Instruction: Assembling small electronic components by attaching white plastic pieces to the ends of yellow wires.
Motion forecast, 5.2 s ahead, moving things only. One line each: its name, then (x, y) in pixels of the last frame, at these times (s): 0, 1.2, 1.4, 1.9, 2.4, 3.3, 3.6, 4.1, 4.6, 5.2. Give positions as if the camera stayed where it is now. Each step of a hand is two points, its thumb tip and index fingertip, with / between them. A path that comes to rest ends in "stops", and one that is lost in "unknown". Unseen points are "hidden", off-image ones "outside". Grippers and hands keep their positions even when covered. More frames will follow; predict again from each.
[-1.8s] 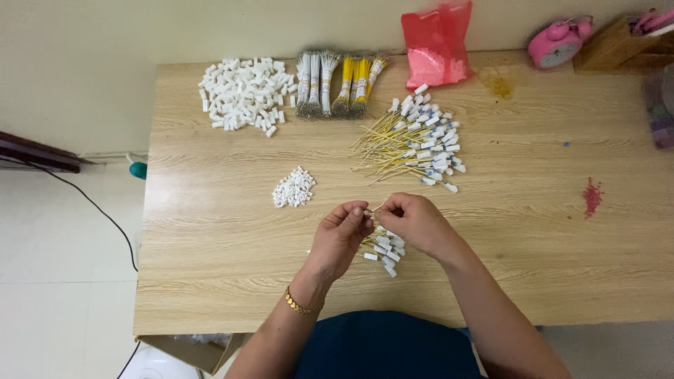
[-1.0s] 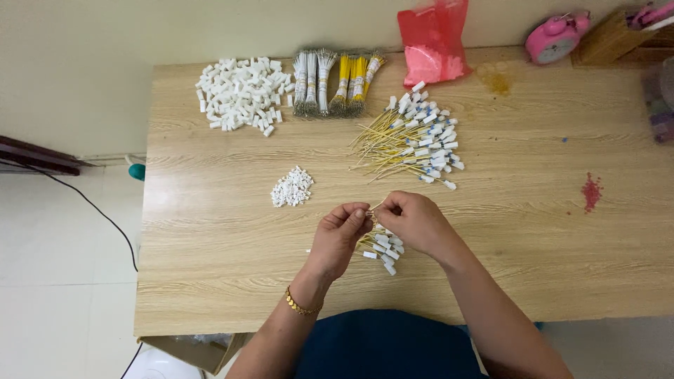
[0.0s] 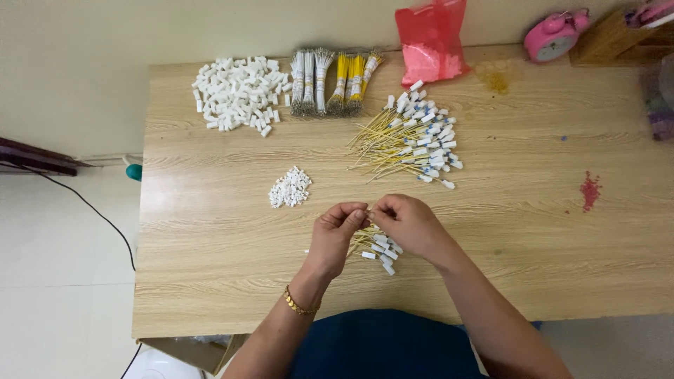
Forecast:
yellow wire with white connector: hidden (401, 198) (399, 198) (369, 209) (368, 207) (377, 210) stops
left hand: (361, 213)/(365, 206) (400, 205)/(393, 186) (382, 208)/(383, 208) (363, 213)/(366, 211) (358, 212)/(363, 209) (307, 196)/(304, 196) (311, 196)/(308, 196) (353, 210)/(360, 203) (356, 210)/(364, 204) (357, 211)/(365, 207)
right hand: (374, 215)/(378, 217) (419, 200)/(423, 193) (412, 202)/(418, 196) (369, 214)/(373, 204) (372, 210)/(373, 209) (378, 218)/(381, 221) stops

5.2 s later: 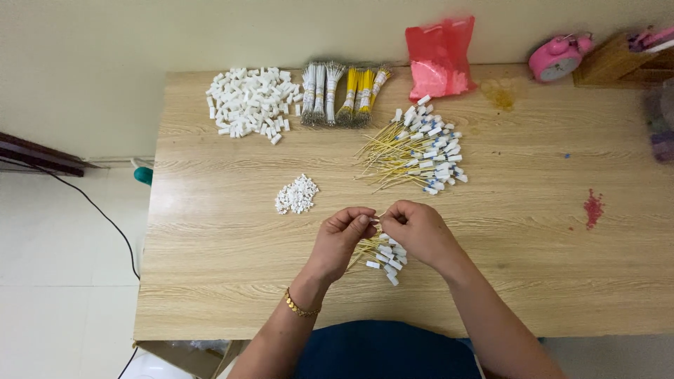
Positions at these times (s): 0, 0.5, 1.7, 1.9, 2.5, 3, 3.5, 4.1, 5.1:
yellow wire with white connector: hidden hidden (410, 186) (404, 179) (405, 208) (372, 221) (370, 217) (376, 220) (377, 217)
small white plastic cap: (374, 220) (374, 221) (351, 233) hidden hidden hidden hidden hidden hidden
left hand: (365, 218)/(372, 214) (367, 223)/(369, 216) (360, 233)/(360, 224) (370, 220)/(362, 199) (361, 222)/(363, 223) (365, 223)/(365, 223) (361, 222)/(366, 218) (326, 213)/(325, 208) (356, 216)/(360, 209)
right hand: (384, 221)/(388, 226) (380, 225)/(382, 228) (425, 198)/(431, 195) (430, 187)/(434, 181) (444, 203)/(439, 196) (372, 228)/(372, 221) (374, 221)/(375, 222) (381, 223)/(381, 224) (380, 220)/(382, 225)

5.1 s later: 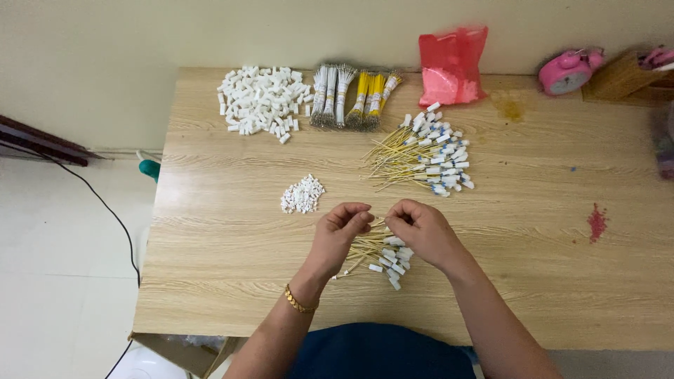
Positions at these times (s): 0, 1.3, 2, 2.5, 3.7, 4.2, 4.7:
yellow wire with white connector: hidden hidden hidden (426, 178) (388, 214) (385, 215) (393, 216)
left hand: (364, 215)/(368, 209) (374, 223)/(379, 220) (349, 229)/(348, 226) (356, 226)/(357, 219) (381, 218)/(379, 216) (373, 218)/(374, 216) (339, 207)/(339, 203)
right hand: (388, 220)/(390, 226) (386, 227)/(388, 229) (451, 188)/(455, 179) (449, 187)/(452, 179) (389, 220)/(391, 213) (389, 221)/(389, 217) (391, 225)/(392, 228)

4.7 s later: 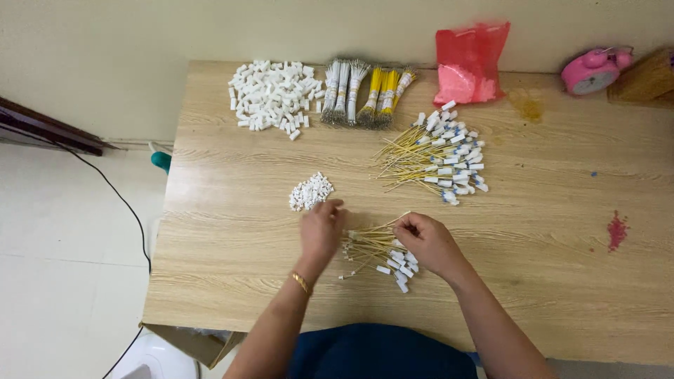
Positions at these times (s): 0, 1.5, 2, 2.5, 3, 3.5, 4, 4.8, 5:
yellow wire with white connector: (398, 220) (393, 223) (392, 224) (397, 228) (385, 227) (382, 227) hidden hidden hidden
yellow wire with white connector: hidden hidden hidden hidden hidden hidden (418, 171) (411, 212) (408, 214)
left hand: (342, 209)/(342, 205) (373, 222)/(382, 215) (377, 225)/(384, 219) (375, 225)/(382, 217) (376, 229)/(382, 225) (354, 235)/(354, 228) (360, 234)/(361, 228) (375, 219)/(376, 219) (374, 221)/(375, 220)
right hand: (396, 229)/(397, 232) (395, 227)/(397, 231) (394, 230)/(398, 232) (395, 230)/(403, 229) (388, 232)/(390, 232) (444, 167)/(443, 160) (439, 175)/(444, 165) (448, 218)/(455, 203) (434, 227)/(441, 201)

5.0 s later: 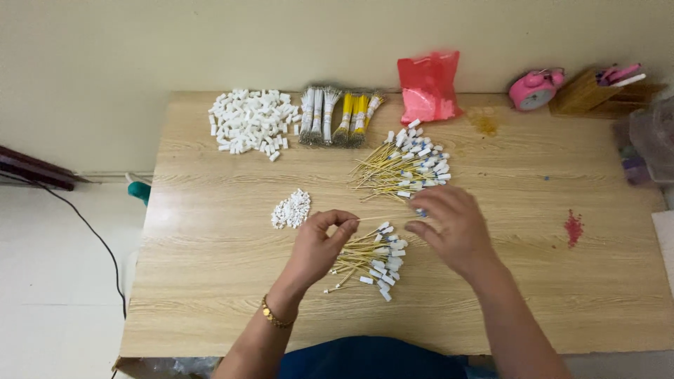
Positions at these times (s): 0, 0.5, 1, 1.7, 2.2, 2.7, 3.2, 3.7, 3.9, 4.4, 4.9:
yellow wire with white connector: (385, 216) (368, 223) (367, 232) (372, 231) (368, 229) (370, 228) (370, 227) (371, 228) (369, 230) (369, 234) (360, 232)
small white plastic cap: hidden hidden hidden hidden (340, 222) (362, 229) (362, 229) (364, 230) (366, 232) (362, 239) hidden
left hand: (355, 224)/(356, 224) (361, 230)/(365, 226) (359, 236)/(363, 239) (309, 220)/(303, 220) (340, 227)/(339, 228) (356, 233)/(359, 226) (354, 232)/(359, 224) (355, 232)/(360, 225) (358, 234)/(363, 228) (355, 241)/(358, 237) (339, 243)/(340, 235)
right hand: (408, 225)/(413, 201) (371, 226)/(373, 226) (370, 237)/(372, 236) (373, 233)/(376, 238) (371, 231)/(372, 237) (373, 232)/(375, 235) (373, 234)/(378, 233) (372, 235)/(377, 234) (372, 233)/(375, 234) (367, 236)/(373, 242) (403, 173)/(402, 169)

